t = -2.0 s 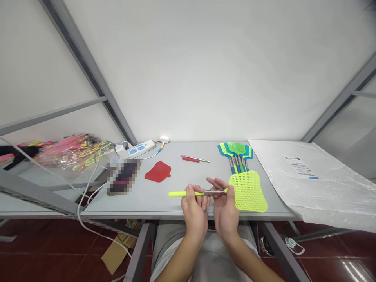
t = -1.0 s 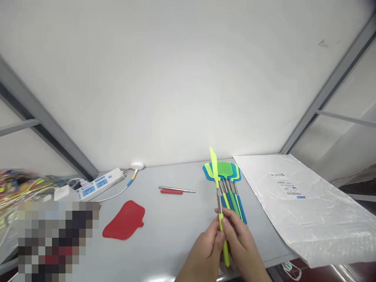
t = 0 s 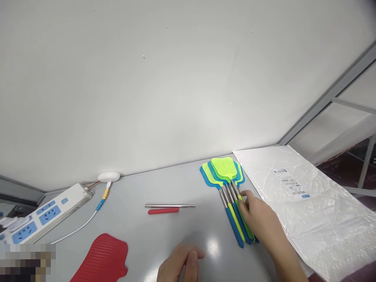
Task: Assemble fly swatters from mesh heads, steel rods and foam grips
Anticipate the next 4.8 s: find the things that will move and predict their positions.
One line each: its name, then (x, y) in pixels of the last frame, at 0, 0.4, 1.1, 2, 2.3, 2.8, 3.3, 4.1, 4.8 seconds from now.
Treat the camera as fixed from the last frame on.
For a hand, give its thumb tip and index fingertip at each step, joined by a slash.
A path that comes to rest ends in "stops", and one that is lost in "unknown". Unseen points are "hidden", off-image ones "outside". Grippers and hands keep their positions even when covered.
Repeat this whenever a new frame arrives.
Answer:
neon yellow fly swatter: (234, 186) (234, 187) (237, 194) stops
telescopic steel rod: (170, 205) (170, 205) (170, 205) (231, 255) (220, 267) (156, 269) (157, 267) (172, 248) (177, 242)
red foam grip: (163, 211) (163, 211) (163, 211) (182, 236) (175, 235) (170, 232) (170, 232) (177, 249) (179, 246)
right hand: (242, 200)/(240, 198) (245, 199)/(243, 199) (196, 215)/(194, 207) (248, 230)/(242, 234) (239, 216)/(237, 222) (183, 214)/(174, 223) (177, 211)/(169, 226) (163, 234)/(168, 257) (172, 229)/(181, 245)

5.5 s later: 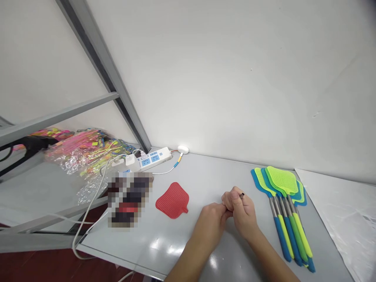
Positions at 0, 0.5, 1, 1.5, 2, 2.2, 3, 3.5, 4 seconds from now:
red mesh swatter head: (173, 201) (173, 201) (172, 205) (221, 234) (251, 230) (288, 238) (280, 236) (282, 241) (290, 255)
telescopic steel rod: (234, 202) (237, 204) (155, 225) (210, 255) (225, 248) (231, 250) (247, 263) (252, 280) outside
red foam grip: (225, 213) (227, 212) (161, 273) outside hidden hidden hidden hidden hidden
left hand: (225, 210)/(231, 221) (231, 217)/(235, 219) (159, 234)/(168, 247) (206, 274)/(218, 268) (222, 271)/(226, 246) (231, 274)/(232, 247) outside/(243, 254) outside/(252, 271) outside/(254, 275)
right hand: (231, 192)/(235, 207) (239, 205)/(228, 202) (176, 244)/(173, 218) (214, 253)/(223, 232) (260, 257)/(250, 241) (307, 264)/(287, 254) (282, 258)/(271, 257) (278, 266)/(278, 277) (286, 278)/outside

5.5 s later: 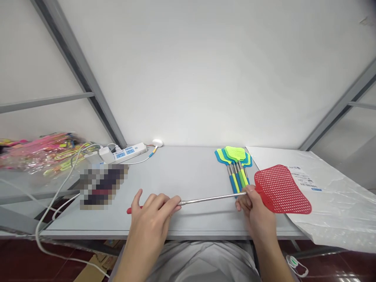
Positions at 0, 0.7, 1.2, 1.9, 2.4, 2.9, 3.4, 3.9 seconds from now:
red mesh swatter head: (281, 190) (339, 221) (315, 232) (316, 182) (326, 189) (338, 196) (349, 204) (329, 192)
telescopic steel rod: (214, 198) (247, 207) (234, 217) (226, 198) (256, 205) (246, 209) (206, 210) (185, 203)
red foam grip: (147, 208) (183, 199) (166, 209) (77, 218) (130, 207) (93, 211) (67, 219) (61, 214)
left hand: (174, 206)/(182, 206) (194, 213)/(200, 206) (202, 207)/(201, 227) (129, 200)/(131, 222) (164, 196)/(167, 219) (124, 202)/(143, 219) (177, 199)/(189, 220) (142, 195)/(144, 217)
right hand: (243, 186)/(249, 203) (219, 194)/(223, 216) (205, 206)/(211, 228) (264, 181)/(268, 201) (227, 193)/(236, 214) (229, 198)/(232, 221) (213, 200)/(217, 223) (236, 188)/(243, 210)

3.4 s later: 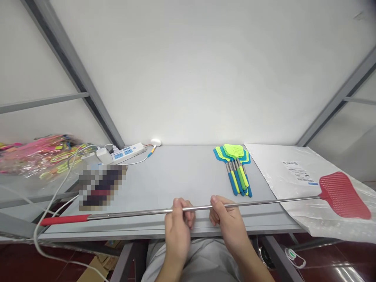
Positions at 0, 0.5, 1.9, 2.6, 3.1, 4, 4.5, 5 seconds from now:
red mesh swatter head: (343, 196) (324, 185) (334, 189) (291, 187) (286, 195) (244, 178) (254, 178) (254, 187)
telescopic steel rod: (206, 208) (184, 201) (238, 198) (200, 197) (197, 206) (187, 191) (195, 189) (211, 196)
red foam grip: (65, 220) (58, 215) (124, 208) (98, 207) (101, 218) (131, 204) (144, 200) (184, 203)
left hand: (176, 197)/(189, 218) (141, 194)/(143, 216) (146, 196)/(159, 199) (117, 193)/(127, 202) (111, 204)/(123, 212) (125, 190)/(128, 204) (131, 191)/(144, 192) (187, 202)/(187, 207)
right hand: (212, 197)/(216, 219) (235, 185)/(242, 206) (251, 187)/(235, 188) (273, 177)/(255, 178) (269, 186)/(252, 175) (248, 179)/(242, 171) (249, 180)/(245, 186) (227, 192)/(219, 191)

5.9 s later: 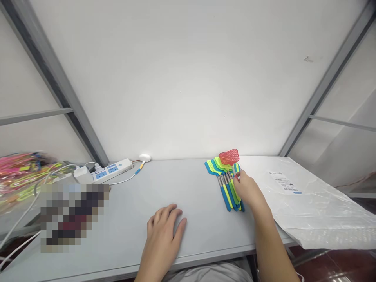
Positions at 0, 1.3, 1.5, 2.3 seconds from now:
neon yellow fly swatter: (230, 174) (224, 175) (214, 176) (172, 182)
red mesh swatter head: (229, 157) (218, 163) (208, 167) (153, 190)
telescopic steel rod: (236, 169) (223, 172) (215, 176) (178, 193)
bunch of blue, green and yellow fly swatters: (226, 180) (218, 183) (208, 183) (171, 185)
left hand: (183, 222)/(183, 216) (182, 220)/(183, 217) (181, 220)/(183, 217) (182, 209)/(180, 184)
right hand: (236, 176)/(235, 176) (217, 173)/(226, 169) unknown

